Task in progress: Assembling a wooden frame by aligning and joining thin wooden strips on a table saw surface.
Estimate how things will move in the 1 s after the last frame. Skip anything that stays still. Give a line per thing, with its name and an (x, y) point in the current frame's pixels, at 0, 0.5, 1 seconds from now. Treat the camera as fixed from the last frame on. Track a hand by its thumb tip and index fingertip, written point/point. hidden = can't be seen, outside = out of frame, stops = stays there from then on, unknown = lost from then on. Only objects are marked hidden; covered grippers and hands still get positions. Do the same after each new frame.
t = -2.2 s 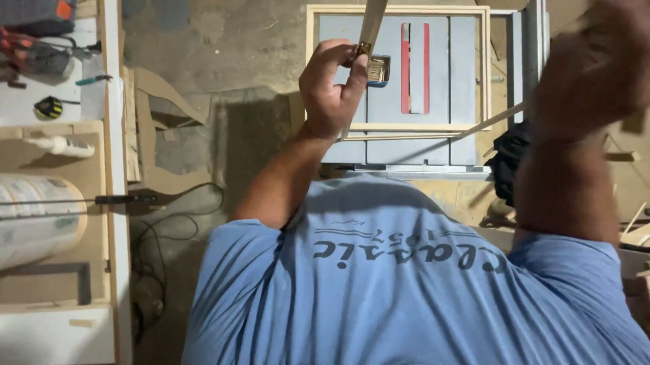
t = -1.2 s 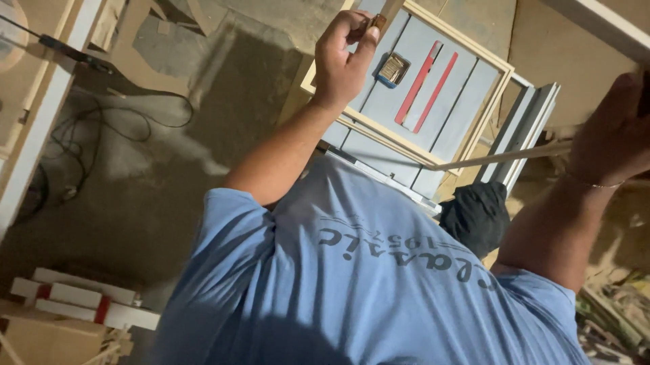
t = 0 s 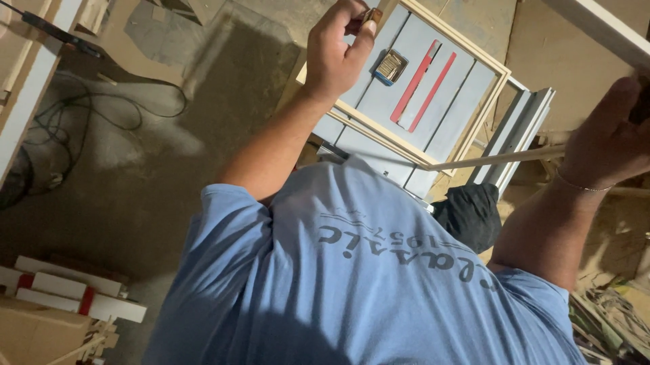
thin wooden frame: (387, 7) (594, 29) (599, 35)

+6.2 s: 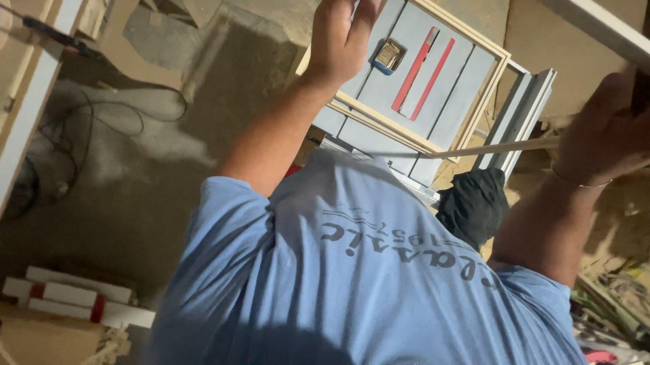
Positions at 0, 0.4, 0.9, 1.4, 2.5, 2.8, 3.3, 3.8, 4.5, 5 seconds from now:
thin wooden frame: (599, 25) (469, 2) (425, 28) (405, 96) (271, 2) outside (247, 33) (238, 21) outside (267, 7)
small brass hinge: hidden (374, 15) hidden hidden (224, 60) (196, 8) (248, 38) (261, 1) (292, 27) (267, 38)
right hand: (630, 77)/(626, 76) (434, 101)/(452, 72) (358, 36)/(367, 25) (349, 67)/(353, 63) (209, 41)/(205, 33) outside (263, 23)/(246, 20) (272, 5)/(270, 0) (290, 34)/(299, 34) (260, 52)/(272, 42)

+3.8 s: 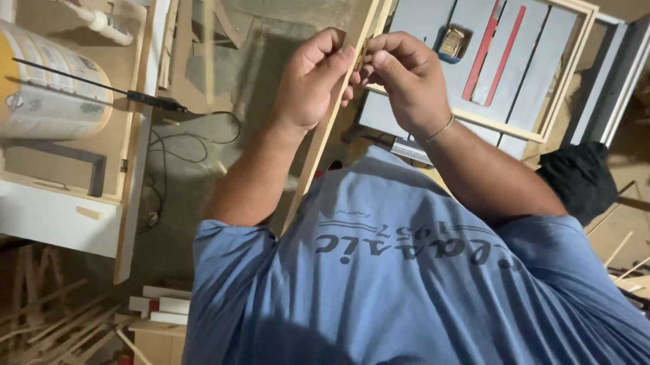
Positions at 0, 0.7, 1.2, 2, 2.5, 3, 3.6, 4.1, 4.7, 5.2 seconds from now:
thin wooden frame: (343, 81) (396, 51) (386, 72) (322, 107) (346, 103) (365, 81) (365, 74) (364, 62) (362, 45) (358, 25)
small brass hinge: (362, 56) (395, 74) (385, 98) (332, 138) (348, 136) (368, 104) (368, 96) hidden hidden hidden
left hand: (351, 50)/(355, 59) (392, 76)/(383, 89) (368, 97)/(392, 83) (318, 134)/(352, 122) (333, 141)/(355, 128) (356, 116)/(358, 116) (358, 109)/(356, 111) (358, 93)/(356, 101) (359, 72)/(356, 80) (356, 35)/(357, 44)
right hand: (376, 59)/(368, 51) (395, 82)/(401, 78) (380, 113)/(388, 100) (332, 155)/(337, 142) (349, 147)/(354, 135) (367, 114)/(368, 108) (365, 106)/(371, 104) (363, 92)/(370, 91) (364, 73)/(367, 74) (359, 44)/(364, 46)

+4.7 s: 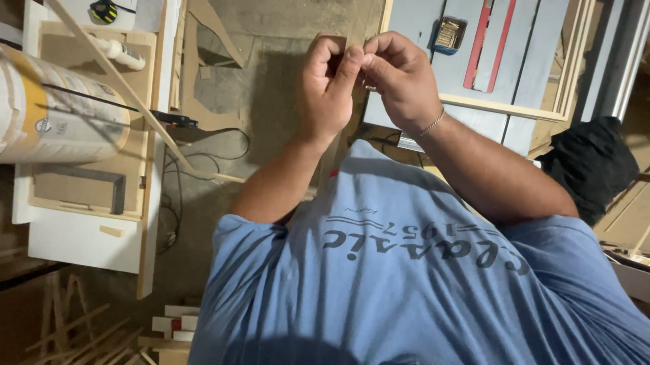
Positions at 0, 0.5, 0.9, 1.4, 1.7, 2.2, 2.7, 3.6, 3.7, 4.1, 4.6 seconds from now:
thin wooden frame: (357, 28) (352, 13) (360, 10) (362, 9) (361, 8) (361, 10) (360, 9) (278, 31) (264, 31) (196, 104) (302, 72)
small brass hinge: hidden hidden hidden hidden hidden hidden (359, 46) (288, 56) (275, 57) (137, 70) (282, 61)
left hand: (356, 52)/(355, 61) (350, 20)/(353, 31) (355, 20)/(360, 25) (353, 24)/(361, 22) (354, 25)/(360, 25) (351, 27)/(357, 28) (351, 32)/(358, 27) (287, 61)/(292, 65) (273, 62)/(281, 65) (135, 71)/(136, 39) outside
right hand: (362, 57)/(366, 59) (355, 32)/(360, 35) (367, 24)/(367, 34) (364, 29)/(368, 37) (363, 34)/(368, 39) (365, 37)/(367, 41) (362, 43)/(366, 43) (312, 98)/(296, 72) (311, 99)/(297, 69) (415, 33)/outside (483, 108)/(490, 118)

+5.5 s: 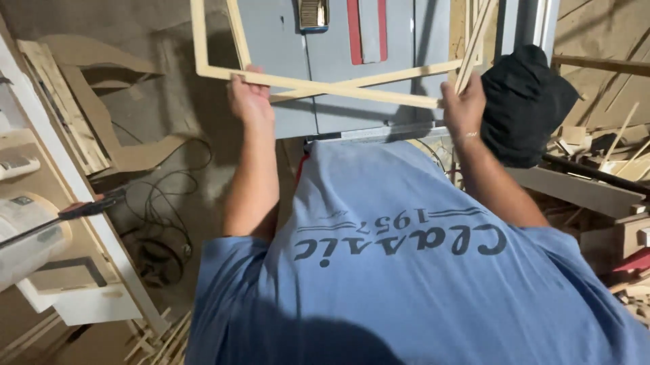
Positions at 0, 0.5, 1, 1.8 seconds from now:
thin wooden frame: (340, 90) (360, 83) (365, 83) (347, 81)
small brass hinge: (239, 77) (285, 98) (284, 98) hidden
left hand: (232, 76)/(240, 70) (282, 97)/(288, 98) (280, 98)/(287, 102) (280, 103)/(275, 98)
right hand: (447, 83)/(456, 81) (479, 43)/(494, 52) (473, 41)/(490, 44) (316, 98)/(315, 86)

